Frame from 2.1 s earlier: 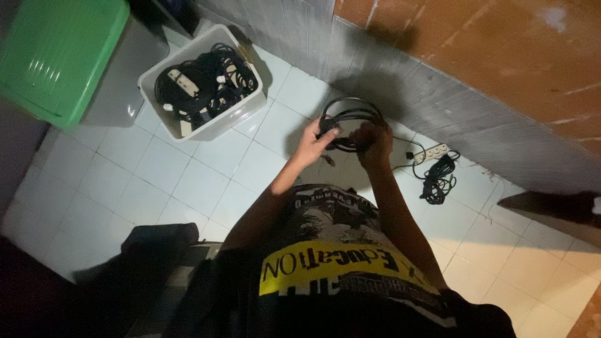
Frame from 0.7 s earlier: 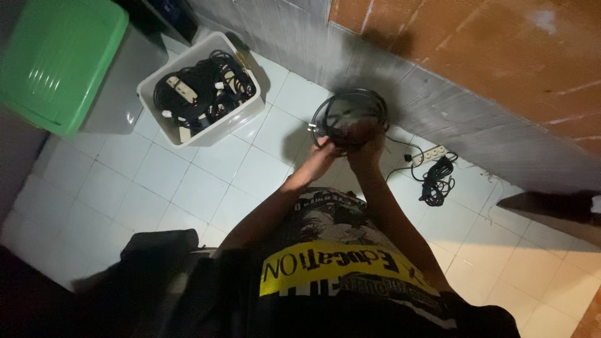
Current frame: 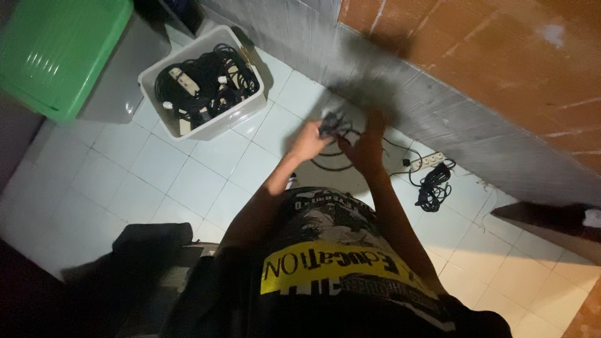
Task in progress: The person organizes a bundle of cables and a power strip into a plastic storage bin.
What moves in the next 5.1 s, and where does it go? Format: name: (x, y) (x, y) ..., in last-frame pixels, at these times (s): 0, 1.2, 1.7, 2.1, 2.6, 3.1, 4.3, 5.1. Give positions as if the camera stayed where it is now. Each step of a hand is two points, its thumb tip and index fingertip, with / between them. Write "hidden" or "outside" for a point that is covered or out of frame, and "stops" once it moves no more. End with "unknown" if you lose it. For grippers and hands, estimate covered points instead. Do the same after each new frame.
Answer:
small coiled black cable: (332, 139) (324, 149) (322, 136) (305, 112) (275, 87) (259, 72) (250, 57) (250, 61)
left hand: (332, 139)/(331, 129) (316, 134)/(316, 139) (310, 134)/(312, 121) (285, 112)/(290, 105) (249, 84)/(254, 86) (239, 65)/(242, 69) (240, 52)/(231, 49) (243, 56)/(237, 46)
right hand: (335, 138)/(362, 109) (335, 154)/(339, 143) (337, 119)/(334, 124) (315, 94)/(314, 97) (283, 76)/(278, 78) (265, 47)/(259, 56) (261, 52)/(260, 54) (253, 55)/(256, 43)

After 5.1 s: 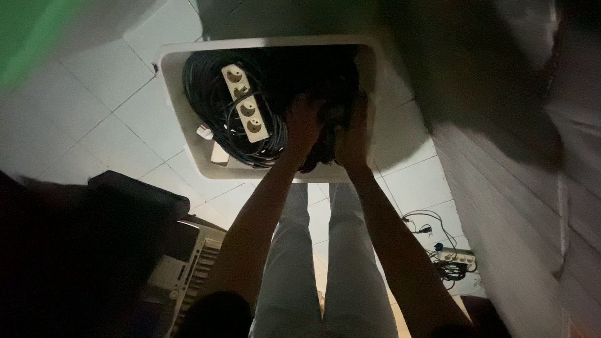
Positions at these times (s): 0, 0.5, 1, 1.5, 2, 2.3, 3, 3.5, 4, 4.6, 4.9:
small coiled black cable: (331, 131) (334, 146) (325, 140) (324, 146) (325, 149) (327, 152) hidden hidden hidden hidden hidden
left hand: (322, 112)/(320, 95) (330, 130)/(329, 106) (327, 120)/(329, 94) (329, 131)/(328, 100) (331, 137)/(327, 102) (332, 139)/(330, 112) (305, 196)/(306, 168) (293, 296)/(286, 249) unknown
right hand: (339, 122)/(354, 102) (339, 108)/(351, 89) (329, 128)/(341, 112) (325, 126)/(336, 110) (327, 122)/(337, 108) (327, 125)/(338, 113) (306, 188)/(317, 175) (322, 285)/(339, 263) outside unknown

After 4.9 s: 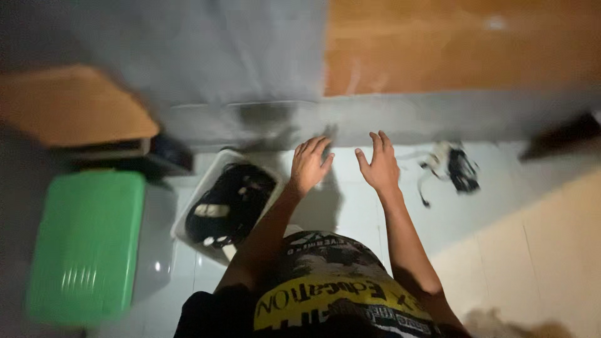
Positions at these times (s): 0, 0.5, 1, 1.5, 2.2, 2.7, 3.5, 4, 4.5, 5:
black cable bundle with white power strip: (459, 168) (459, 168) (459, 168) (459, 168) (459, 168) (459, 168) (459, 168) (459, 168) (442, 162) (446, 173)
left hand: (331, 155)/(327, 139) (431, 205)/(441, 189) (479, 215)/(498, 198) (510, 204)/(531, 188) (552, 185)/(554, 164) (532, 161)/(538, 147) (459, 176)/(468, 164) (438, 174)/(444, 161) (427, 173)/(421, 167) (429, 180)/(421, 178)
right hand: (358, 152)/(372, 134) (452, 215)/(474, 210) (496, 224)/(524, 225) (519, 213)/(547, 214) (559, 188)/(582, 181) (544, 164)/(567, 154) (470, 181)/(482, 175) (447, 174)/(457, 169) (434, 173)/(445, 170) (435, 180)/(432, 182)

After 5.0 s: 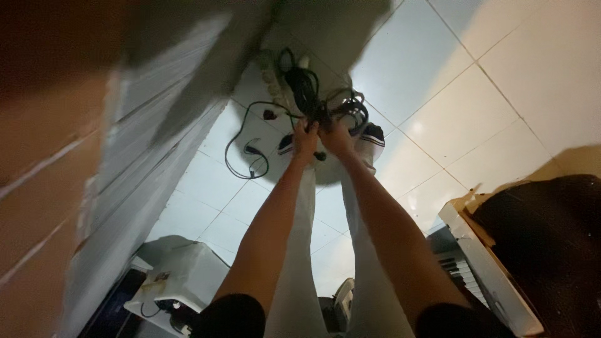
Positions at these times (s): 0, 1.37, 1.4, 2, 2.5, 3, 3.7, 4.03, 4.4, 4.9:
black cable bundle with white power strip: (321, 103) outside outside outside outside outside outside (352, 329) (361, 317) outside
left hand: (316, 121)/(308, 119) (336, 315)/(321, 308) (334, 320)/(316, 307) outside outside outside outside/(223, 330) (247, 249)/(250, 225) (250, 239)/(274, 213) (213, 257)/(258, 221)
right hand: (318, 124)/(320, 122) outside outside outside outside outside outside outside outside outside

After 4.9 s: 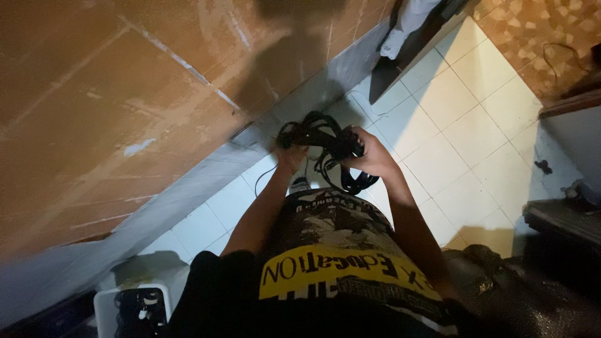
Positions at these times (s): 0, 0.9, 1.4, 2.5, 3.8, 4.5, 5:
black cable bundle with white power strip: (331, 146) (340, 134) (345, 154) (344, 157) (337, 164) (334, 162) (330, 163)
left hand: (275, 136)/(298, 129) (332, 160)/(337, 152) (333, 169)/(331, 163) (365, 158)/(353, 134) (344, 155)/(340, 139) (343, 152)/(342, 143) (341, 160)/(345, 144)
right hand: (343, 164)/(343, 135) (345, 149)/(354, 117) (350, 164)/(353, 131) (343, 153)/(337, 137) (337, 170)/(338, 137) (337, 166)/(345, 133) (337, 160)/(344, 129)

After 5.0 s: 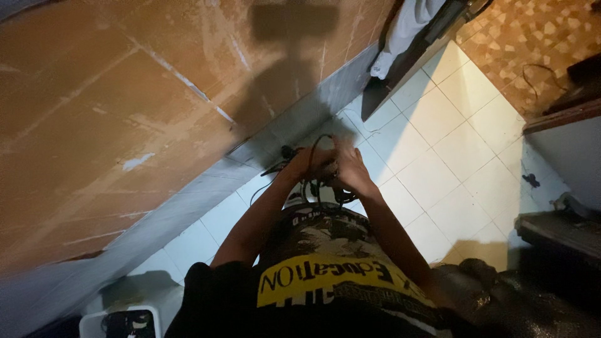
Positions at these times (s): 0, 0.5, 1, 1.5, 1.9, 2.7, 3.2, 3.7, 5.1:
black cable bundle with white power strip: (325, 173) (324, 170) (336, 162) (335, 153) (327, 145) (347, 147) (339, 146) (338, 154) (339, 155)
left hand: (335, 170)/(339, 154) (339, 169)/(343, 157) (323, 162)/(324, 139) (290, 156)/(285, 149) (328, 180)/(331, 167) (292, 141)/(292, 149) (301, 130)/(303, 141) (307, 134)/(315, 151) (332, 131)/(343, 125)
right hand: (332, 170)/(338, 139) (329, 174)/(330, 152) (342, 170)/(342, 155) (349, 163)/(350, 150) (345, 155)/(341, 143) (360, 152)/(363, 138) (353, 157)/(354, 140) (336, 155)/(338, 133) (333, 170)/(336, 137)

